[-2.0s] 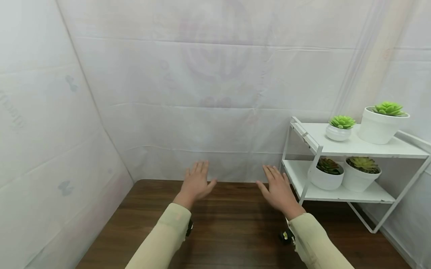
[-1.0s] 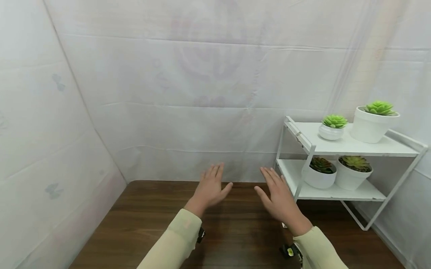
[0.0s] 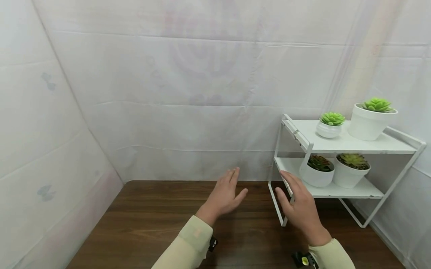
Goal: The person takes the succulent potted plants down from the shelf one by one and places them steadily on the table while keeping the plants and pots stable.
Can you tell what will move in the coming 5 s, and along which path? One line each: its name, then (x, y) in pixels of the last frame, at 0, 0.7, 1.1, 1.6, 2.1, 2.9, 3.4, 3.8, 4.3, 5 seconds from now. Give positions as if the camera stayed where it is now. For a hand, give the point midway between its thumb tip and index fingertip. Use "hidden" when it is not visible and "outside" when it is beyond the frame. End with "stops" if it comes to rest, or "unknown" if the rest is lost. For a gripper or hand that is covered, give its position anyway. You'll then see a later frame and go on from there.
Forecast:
left hand: (238, 179) (247, 183) (253, 183) (262, 184) (269, 181) (281, 177) (287, 176) (293, 177) (299, 179) (300, 180)
right hand: (275, 182) (295, 186) (309, 185) (328, 182) (342, 180) (372, 175) (394, 175) (407, 177) (402, 175) (392, 181)

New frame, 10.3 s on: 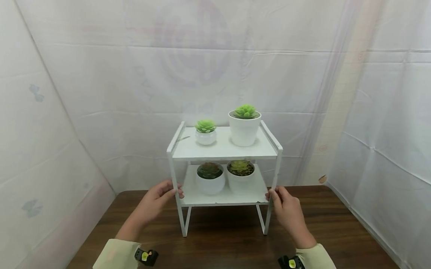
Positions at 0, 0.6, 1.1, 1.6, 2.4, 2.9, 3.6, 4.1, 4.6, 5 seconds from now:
left hand: (174, 189) (173, 188) (179, 193) (187, 196) stops
right hand: (265, 193) (265, 194) (265, 193) (266, 193) (264, 194) (266, 192) (264, 189) (254, 189) (248, 186) (246, 184)

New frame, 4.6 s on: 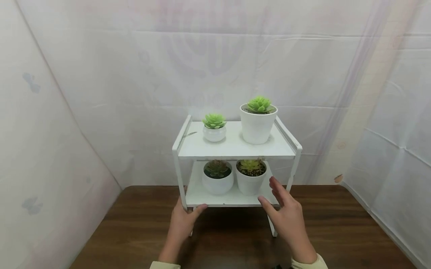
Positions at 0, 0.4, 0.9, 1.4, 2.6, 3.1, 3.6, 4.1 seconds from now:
right hand: (260, 188) (257, 185) (254, 180) (254, 177) (251, 171) (247, 170) stops

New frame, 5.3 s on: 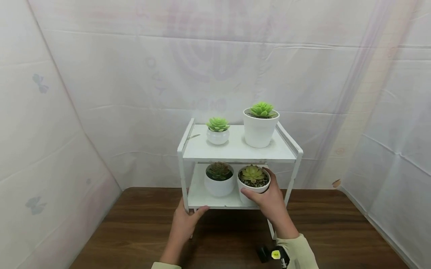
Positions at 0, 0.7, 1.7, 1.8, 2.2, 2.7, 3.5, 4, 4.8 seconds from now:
yellow-green succulent in white tapered pot with pebbles: (253, 185) (255, 190) (259, 201) (260, 202) (262, 205) (266, 207) (274, 213) (276, 217) (284, 223)
right hand: (248, 178) (250, 184) (252, 196) (253, 196) (255, 200) (259, 201) (268, 207) (271, 212) (279, 219)

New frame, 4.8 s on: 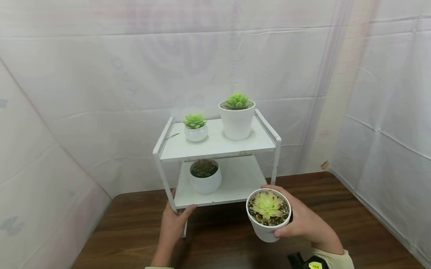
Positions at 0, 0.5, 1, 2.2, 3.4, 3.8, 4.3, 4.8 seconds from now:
yellow-green succulent in white tapered pot with pebbles: (268, 214) (274, 214) (278, 213) (288, 208) (293, 203) (294, 201) stops
right hand: (263, 210) (268, 209) (272, 208) (282, 203) (287, 197) (288, 195) stops

